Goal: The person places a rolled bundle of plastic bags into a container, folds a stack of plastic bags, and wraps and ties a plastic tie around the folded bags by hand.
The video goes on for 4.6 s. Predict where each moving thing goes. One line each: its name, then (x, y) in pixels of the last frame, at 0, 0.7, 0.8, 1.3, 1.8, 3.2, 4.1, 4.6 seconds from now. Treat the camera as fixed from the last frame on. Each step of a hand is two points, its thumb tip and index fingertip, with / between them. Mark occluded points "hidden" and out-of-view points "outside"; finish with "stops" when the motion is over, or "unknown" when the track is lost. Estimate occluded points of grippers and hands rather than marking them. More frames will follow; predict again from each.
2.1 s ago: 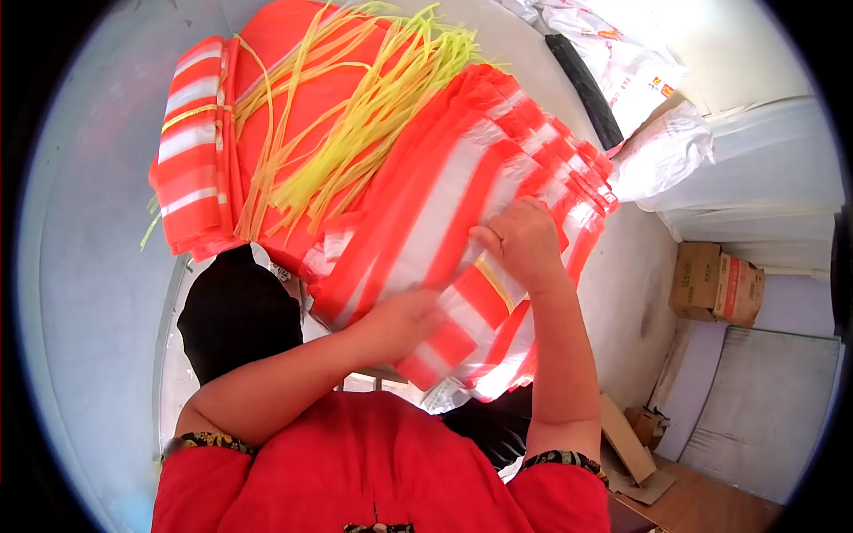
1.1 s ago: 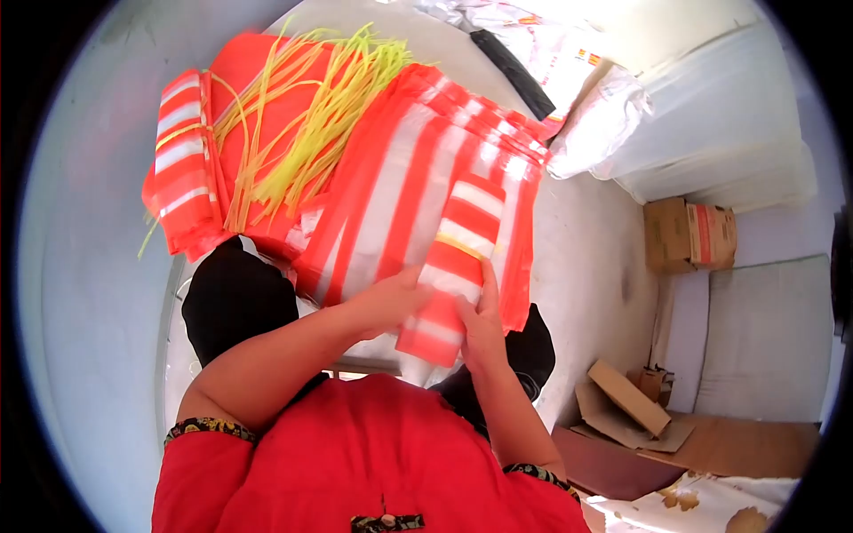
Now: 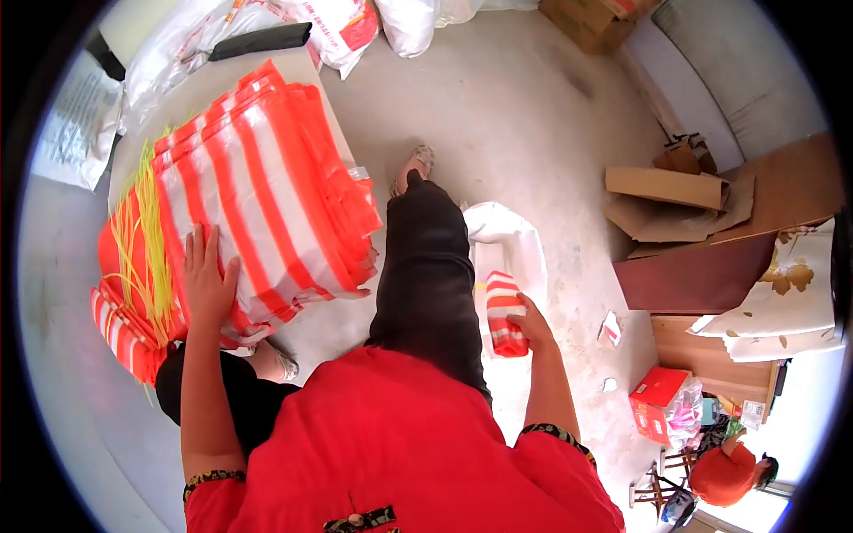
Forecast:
tied bundle of red-and-white striped plastic bags: (505, 313) (489, 287) (492, 284) (492, 283) (489, 281) (490, 282) hidden hidden
right hand: (509, 317)/(515, 293) (495, 313)/(505, 295) (498, 311)/(507, 292) (500, 308)/(508, 292) (486, 314)/(492, 303) (477, 308)/(485, 305) (411, 190)/(418, 153) (250, 198)/(243, 162)

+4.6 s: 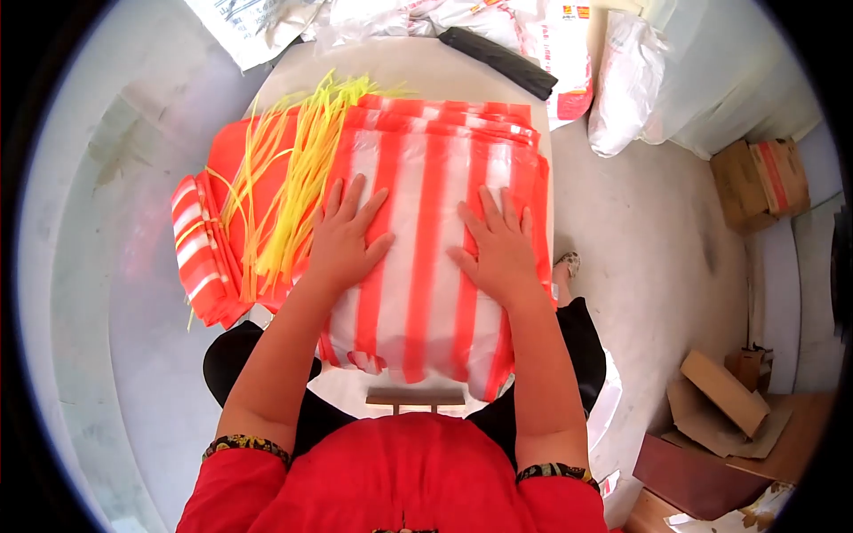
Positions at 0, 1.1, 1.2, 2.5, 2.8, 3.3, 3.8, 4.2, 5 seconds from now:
stack of red-and-white striped plastic bags: (426, 240) (423, 250) (422, 249) (399, 246) (396, 252) (382, 271) (391, 259) (405, 242) (415, 249)
left hand: (389, 237)/(382, 191) (389, 233)/(379, 190) (387, 233)/(378, 190) (313, 316)/(311, 283) (327, 362)/(309, 316) (316, 374)/(312, 331) (320, 358)/(314, 328) (370, 370)/(378, 350) (377, 368)/(403, 350)
right hand: (453, 250)/(465, 207) (428, 366)/(398, 348) (428, 362)/(397, 349) (424, 341)/(413, 320) (406, 360)/(397, 335) (337, 402)/(322, 401) (400, 366)/(401, 353) (415, 347)/(423, 327) (425, 393)/(414, 372)

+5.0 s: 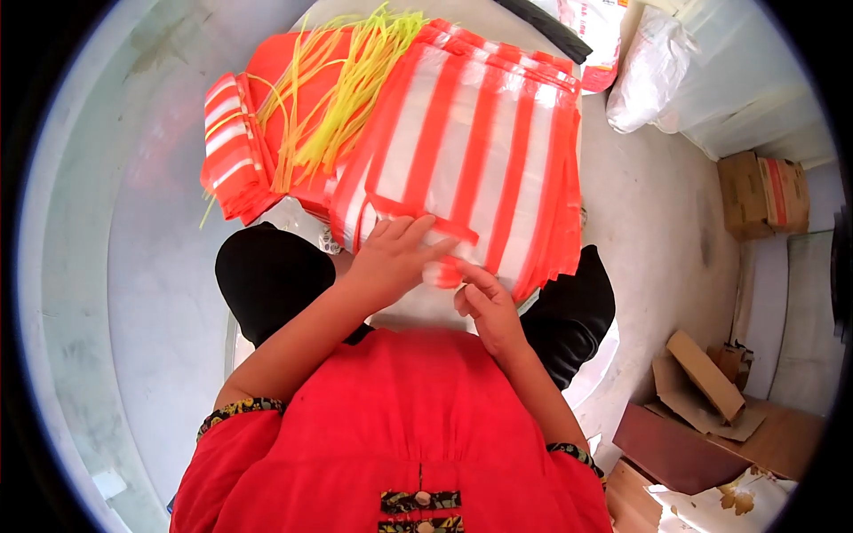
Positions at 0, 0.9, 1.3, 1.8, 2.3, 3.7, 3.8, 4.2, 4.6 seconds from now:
stack of red-and-white striped plastic bags: (467, 153) (477, 164) (474, 161) (471, 148) (471, 145) (474, 140) (471, 137) (470, 144) (475, 152)
left hand: (417, 259)/(450, 239) (432, 253)/(441, 234) (425, 263)/(452, 245) (420, 263)/(450, 247) (428, 265)/(440, 258) (413, 224)/(416, 211) (410, 215)/(411, 204) (440, 247)/(449, 224) (439, 251)/(450, 228)
right hand: (464, 288)/(452, 268) (521, 282)/(539, 253) (510, 322)/(524, 294) (480, 234)/(469, 222) (476, 230)/(465, 211) (485, 230)/(472, 221) (487, 223)/(475, 216) (465, 247)/(463, 230) (504, 264)/(509, 242)

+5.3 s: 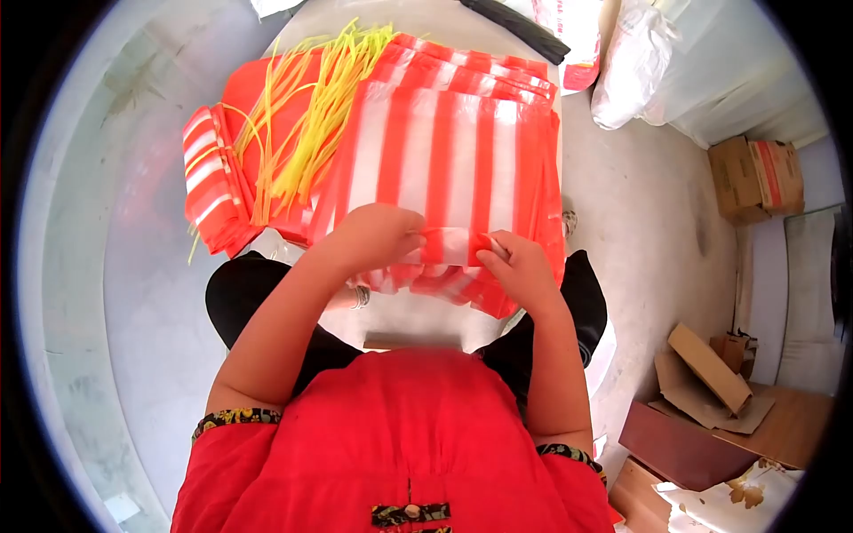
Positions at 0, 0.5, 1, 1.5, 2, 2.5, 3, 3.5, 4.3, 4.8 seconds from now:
stack of red-and-white striped plastic bags: (437, 180) (440, 176) (425, 174) (419, 171) (427, 170) (429, 166) (448, 204) (447, 205) (446, 199) (444, 195)
left hand: (422, 241)/(404, 241) (426, 231)/(418, 226) (374, 224)/(369, 218) (366, 217)/(355, 209) (380, 244)/(394, 209) (360, 234)/(371, 215) (375, 193)/(364, 196) (372, 181)/(359, 180) (383, 228)/(397, 188) (368, 193)/(369, 171)
right hand: (487, 253)/(488, 249) (458, 228)/(460, 206) (439, 200)/(447, 201) (442, 208)/(443, 188) (484, 251)/(470, 218) (515, 248)/(494, 222) (527, 214)/(530, 211) (529, 216)/(541, 204) (502, 248)/(493, 208) (536, 202)/(535, 198)

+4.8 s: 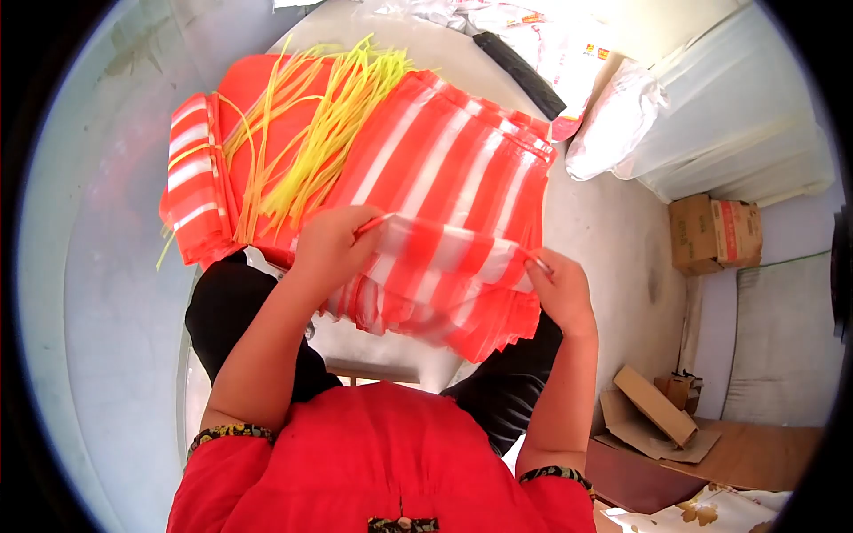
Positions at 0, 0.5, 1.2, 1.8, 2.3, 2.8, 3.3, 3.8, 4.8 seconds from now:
stack of red-and-white striped plastic bags: (450, 249) (448, 230) (468, 216) (447, 214) (445, 204) (441, 207) (439, 210) (444, 210) (439, 203)
left hand: (378, 237)/(380, 213) (422, 252)/(443, 216) (411, 251)/(418, 233) (426, 266)/(440, 210) (403, 254)/(428, 203) (400, 252)/(424, 200) (403, 252)/(427, 205) (404, 260)/(430, 219) (429, 268)/(432, 229)
right hand: (531, 265)/(529, 260) (456, 263)/(458, 221) (562, 202)/(578, 178) (451, 263)/(443, 243) (442, 249)/(436, 232) (468, 235)/(467, 222) (447, 242)/(444, 221) (476, 187)/(473, 167) (413, 191)/(421, 151)

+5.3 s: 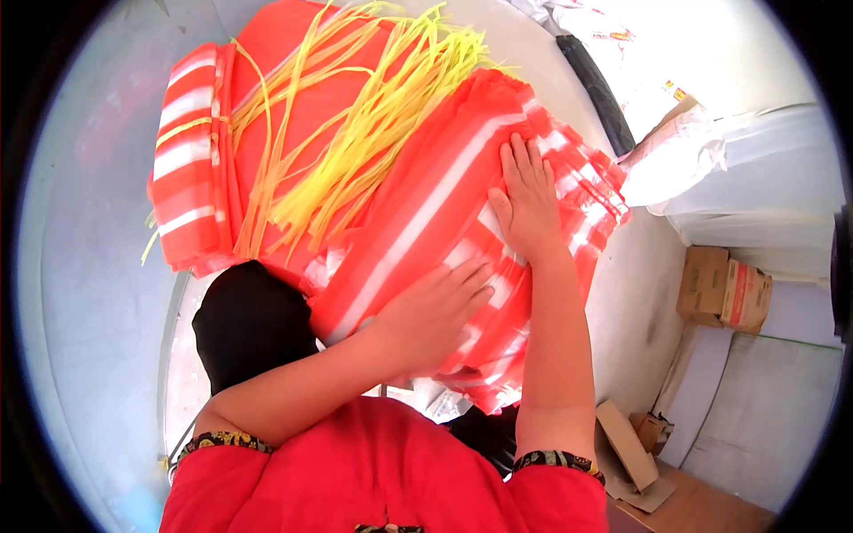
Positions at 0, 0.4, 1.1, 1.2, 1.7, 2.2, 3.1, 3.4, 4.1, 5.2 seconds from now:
stack of red-and-white striped plastic bags: (493, 247) (501, 268) (472, 259) (471, 257) (474, 259) (480, 263) (499, 319) (494, 321) (455, 308) (533, 326)
yellow plastic tie: hidden hidden hidden hidden hidden hidden (422, 246) (420, 238) (422, 235) (511, 290)
left hand: (470, 329)/(486, 285) (469, 338)/(490, 293) (350, 258)/(350, 238) (318, 235)/(314, 218) (321, 223)/(307, 220) (310, 221)/(303, 220) (478, 351)/(483, 334) (464, 296)/(457, 277) (440, 313)/(445, 256) (503, 335)/(522, 313)
right hand: (492, 188)/(506, 146) (513, 274)/(545, 238) (474, 277)/(531, 242) (469, 278)/(530, 241) (470, 278)/(533, 237) (485, 283)/(526, 246) (520, 331)/(508, 310) (516, 329)/(503, 310) (474, 319)/(477, 298) (578, 356)/(578, 355)

